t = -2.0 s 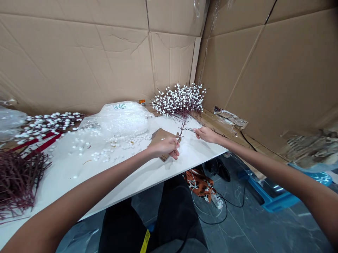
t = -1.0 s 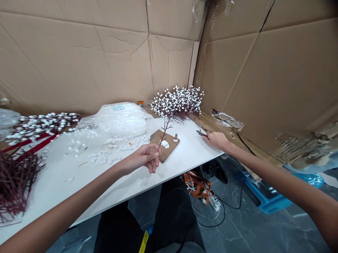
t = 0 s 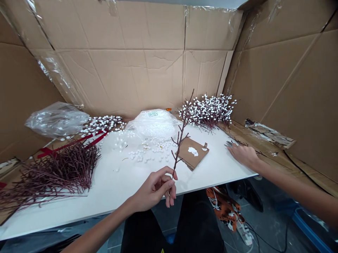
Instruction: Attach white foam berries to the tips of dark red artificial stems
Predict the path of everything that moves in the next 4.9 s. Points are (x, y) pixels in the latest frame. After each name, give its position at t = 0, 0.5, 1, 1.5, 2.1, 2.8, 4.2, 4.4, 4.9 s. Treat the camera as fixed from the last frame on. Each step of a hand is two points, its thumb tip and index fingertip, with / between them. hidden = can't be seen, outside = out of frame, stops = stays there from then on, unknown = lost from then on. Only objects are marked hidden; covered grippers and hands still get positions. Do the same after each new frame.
dark red branched stem: (181, 136) (170, 134) (154, 132) (151, 127) (159, 120) (155, 122) (157, 124) (156, 124) (155, 127)
red thread snips: (228, 146) (231, 149) (235, 152) stops
small cardboard glue applicator: (205, 146) (205, 146) (205, 146) (205, 146) (205, 146) (205, 146) (206, 145) (208, 142) (184, 132)
left hand: (176, 181)/(175, 182) (170, 177)/(169, 177) (162, 174)/(159, 171) (158, 164)/(154, 163) (161, 148)/(160, 149) (159, 150)/(158, 151) (160, 151)/(158, 153) stops
right hand: (229, 148)/(234, 150) (224, 143)/(229, 145) (186, 146)/(181, 178) (172, 146)/(171, 169) (169, 140)/(168, 156) (186, 145)/(184, 146) (207, 139)/(206, 140) (208, 138)/(206, 139) (185, 132)/(183, 131)

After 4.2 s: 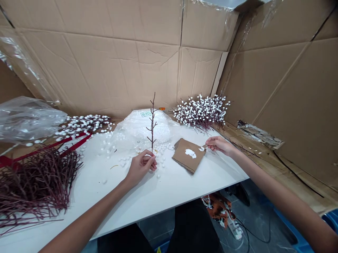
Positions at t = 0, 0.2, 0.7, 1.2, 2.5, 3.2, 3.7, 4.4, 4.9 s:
dark red branched stem: (153, 126) (151, 126) (150, 130) (155, 131) (160, 132) (160, 132) (164, 132) stops
small cardboard glue applicator: (203, 148) (205, 144) (182, 136) (171, 136) (168, 139) (172, 134) (170, 136) (174, 131) (178, 128)
left hand: (157, 157)/(154, 159) (156, 156)/(153, 159) (157, 157)/(154, 160) (160, 161)/(156, 163) (162, 161)/(160, 165) stops
right hand: (204, 142)/(202, 143) (205, 140)/(203, 141) (184, 135)/(180, 134) (173, 136)/(171, 135) (170, 139)/(169, 138) (174, 136)/(174, 134) (173, 138)/(171, 137) (176, 133)/(176, 132) (181, 129)/(180, 129)

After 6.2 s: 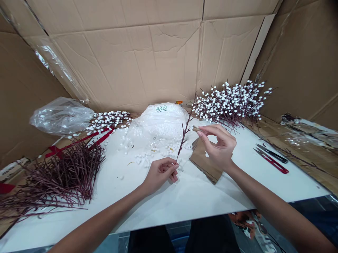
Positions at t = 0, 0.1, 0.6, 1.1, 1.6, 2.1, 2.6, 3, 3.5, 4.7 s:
dark red branched stem: (185, 130) (185, 130) (187, 131) (187, 131) (186, 131) (187, 132) (189, 132) (191, 135) (190, 135) (190, 132)
small cardboard glue applicator: (194, 129) (194, 129) (197, 126) (198, 124) (205, 121) (199, 122) (205, 119) (204, 120) (204, 120) (209, 115)
right hand: (200, 134)/(198, 130) (200, 134)/(198, 130) (202, 132)/(201, 127) (202, 130)/(201, 126) (209, 126)/(208, 123) (203, 127)/(202, 124) (210, 125)/(209, 120) (209, 126)/(208, 122) (208, 125)/(207, 122) (213, 118)/(213, 118)

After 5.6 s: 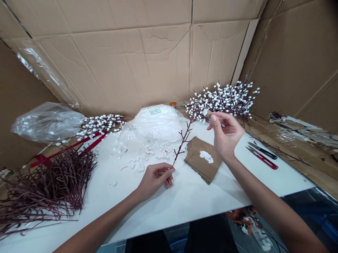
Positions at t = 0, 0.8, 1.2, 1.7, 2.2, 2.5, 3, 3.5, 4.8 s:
dark red branched stem: (186, 135) (188, 136) (190, 137) (189, 137) (189, 137) (189, 137) (181, 135) (168, 129) (140, 117)
small cardboard glue applicator: (208, 113) (216, 108) (214, 111) (209, 112) (213, 111) (209, 111) (221, 106) (211, 119) hidden
left hand: (175, 170)/(175, 173) (176, 171)/(176, 174) (176, 171)/(175, 174) (176, 172)/(175, 174) (175, 171)/(175, 174) (176, 172)/(176, 173) (172, 167)/(173, 170) (168, 162)/(168, 163) (153, 160)/(154, 157)
right hand: (212, 117)/(212, 116) (220, 112)/(219, 111) (217, 116)/(218, 112) (213, 118)/(213, 114) (217, 117)/(218, 113) (213, 118)/(214, 112) (226, 112)/(226, 109) (214, 118)/(213, 117) (214, 142)/(208, 143)

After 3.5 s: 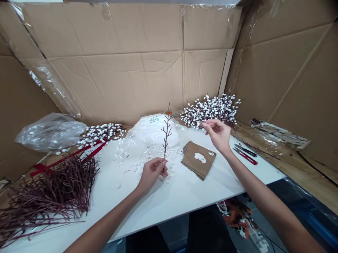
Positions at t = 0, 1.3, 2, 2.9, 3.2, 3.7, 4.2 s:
dark red branched stem: (167, 134) (145, 124) (114, 154) (124, 152) (128, 145) (119, 157) (90, 114)
small cardboard glue applicator: (201, 124) hidden (214, 152) stops
left hand: (168, 162)/(167, 163) (156, 158)/(156, 157) (140, 197)/(141, 194) (160, 195)/(160, 191) (160, 193)/(159, 191) (132, 174)/(137, 173) (105, 144)/(114, 155)
right hand: (204, 123)/(204, 123) (205, 143)/(201, 144) (137, 233)/(138, 220) (157, 209)/(155, 189) (159, 210)/(156, 195) (158, 212)/(156, 190) (184, 168)/(180, 168)

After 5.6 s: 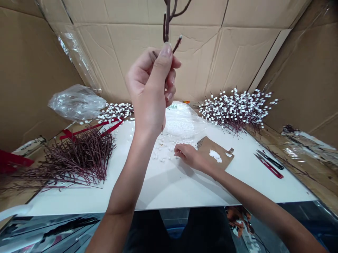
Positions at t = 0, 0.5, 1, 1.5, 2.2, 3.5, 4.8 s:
dark red branched stem: (167, 30) (169, 44) (162, 46) (161, 48) (161, 54) (155, 49) (154, 50)
handful of white foam berries: hidden hidden (178, 144) (172, 151) hidden hidden hidden
left hand: (173, 20)/(180, 72) (179, 40)/(180, 78) (169, 36)/(176, 77) (166, 56)/(172, 76) (157, 50)/(163, 72) (158, 52)/(164, 73) (151, 39)/(159, 70)
right hand: (178, 153)/(177, 156) (173, 154)/(172, 157) (171, 141)/(170, 143) (166, 148)/(167, 155) (139, 181)/(142, 184) (163, 161)/(171, 161) (160, 157)/(169, 159)

